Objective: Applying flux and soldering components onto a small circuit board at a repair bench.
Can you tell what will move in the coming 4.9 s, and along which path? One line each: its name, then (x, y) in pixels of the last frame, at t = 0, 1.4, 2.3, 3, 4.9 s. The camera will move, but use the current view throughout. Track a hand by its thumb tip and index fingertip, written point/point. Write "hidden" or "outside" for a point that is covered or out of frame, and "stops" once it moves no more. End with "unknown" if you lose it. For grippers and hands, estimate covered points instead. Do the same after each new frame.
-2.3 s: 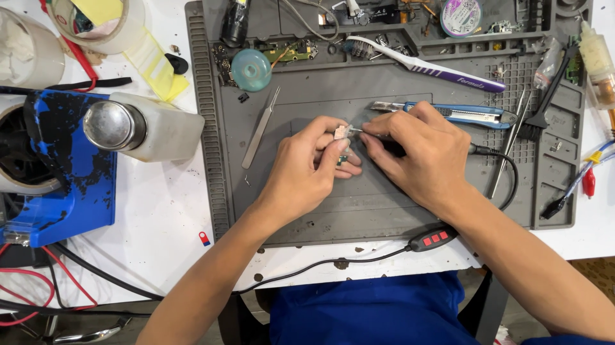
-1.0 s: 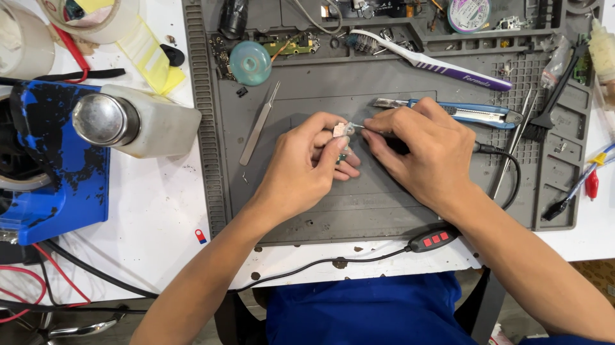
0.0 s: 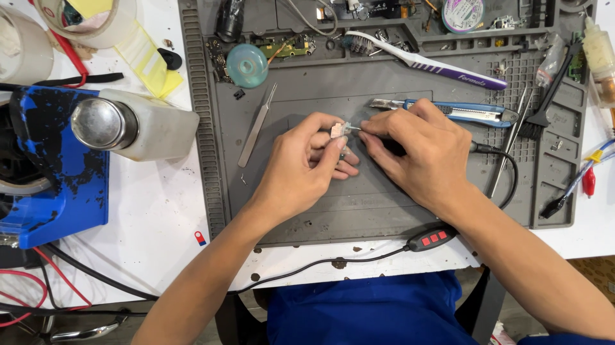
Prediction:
black corded soldering iron: (411, 138) (412, 138) (411, 137) (414, 139) (426, 138)
right hand: (370, 129)/(372, 130) (370, 129)/(370, 129) (369, 130)/(370, 130) (371, 131)/(371, 131) (388, 132)/(390, 127)

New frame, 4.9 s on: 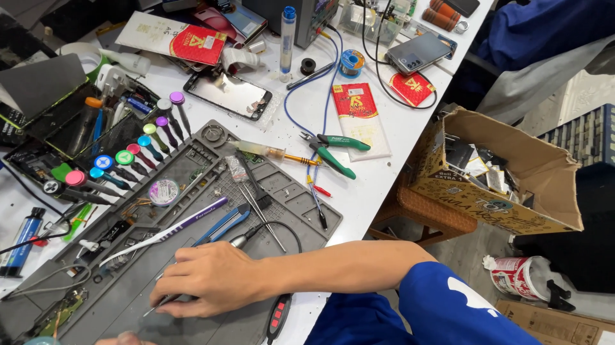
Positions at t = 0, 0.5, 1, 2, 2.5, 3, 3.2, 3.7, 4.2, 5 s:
small green circuit board with pinkish tab: hidden hidden hidden (157, 336) (157, 335) outside outside (152, 332) (154, 328) (156, 327)
right hand: (159, 303)/(158, 299) (161, 302)/(160, 297) (161, 305)/(160, 301) (170, 309)/(158, 308) (171, 310)/(155, 306) (173, 315)/(165, 309) (167, 309)/(158, 305) (167, 309)/(159, 313) (168, 300)/(161, 306) (171, 302)/(164, 305)

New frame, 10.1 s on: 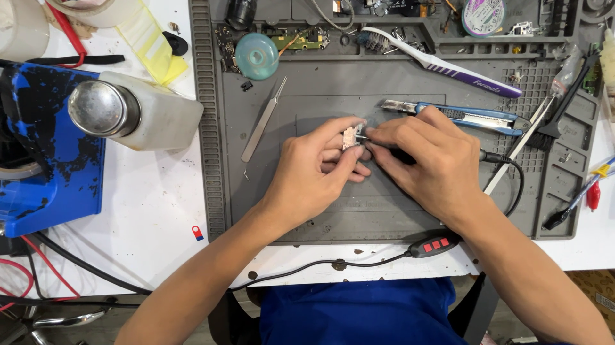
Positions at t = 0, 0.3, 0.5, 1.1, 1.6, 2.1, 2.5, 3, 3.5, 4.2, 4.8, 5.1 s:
small green circuit board with pinkish tab: (352, 138) (352, 138) (352, 139) (352, 140) (351, 139) (352, 140) (353, 140) (352, 141) (353, 140) (354, 140) (348, 156) (339, 138)
black corded soldering iron: (421, 148) (421, 147) (421, 147) (421, 148) (420, 147) (421, 147) (422, 148) (423, 145) (422, 145) (442, 137) (437, 152) (422, 163)
left hand: (357, 152)/(364, 125) (359, 153)/(366, 125) (358, 152)/(365, 126) (359, 154)/(365, 124) (359, 153)/(366, 125) (360, 154)/(365, 126) (361, 153)/(364, 131) (360, 153)/(366, 132) (360, 152)/(365, 132) (362, 153)/(366, 131) (354, 127)/(340, 144) (333, 123)/(338, 104)
right hand: (374, 138)/(373, 139) (372, 133)/(374, 135) (373, 134)/(373, 136) (372, 132)/(375, 133) (370, 133)/(374, 135) (371, 135)/(374, 133) (372, 137)/(376, 134) (374, 131)/(376, 130) (374, 128)/(377, 131) (391, 121)/(397, 114) (386, 138)/(394, 136) (363, 162)/(372, 156)

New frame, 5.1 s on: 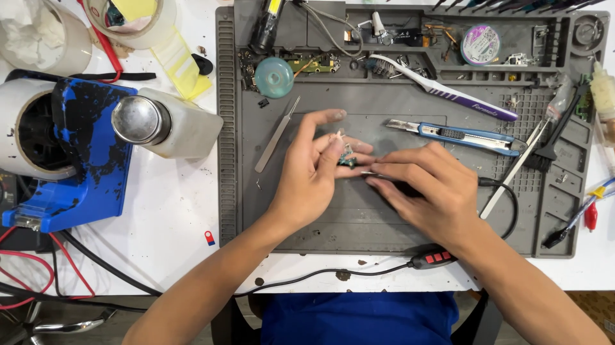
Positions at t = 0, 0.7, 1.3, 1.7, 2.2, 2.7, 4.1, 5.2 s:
small green circuit board with pinkish tab: (346, 153) (361, 160) stops
black corded soldering iron: (423, 178) (426, 171) stops
left hand: (340, 139)/(345, 121) (359, 154)/(368, 160) stops
right hand: (368, 176)/(376, 170) (371, 164)/(380, 161) (373, 165)/(378, 158) (372, 167)/(378, 161) (376, 167)/(378, 162) (376, 168)/(378, 161) (374, 168)/(379, 161) (376, 165)/(382, 163)

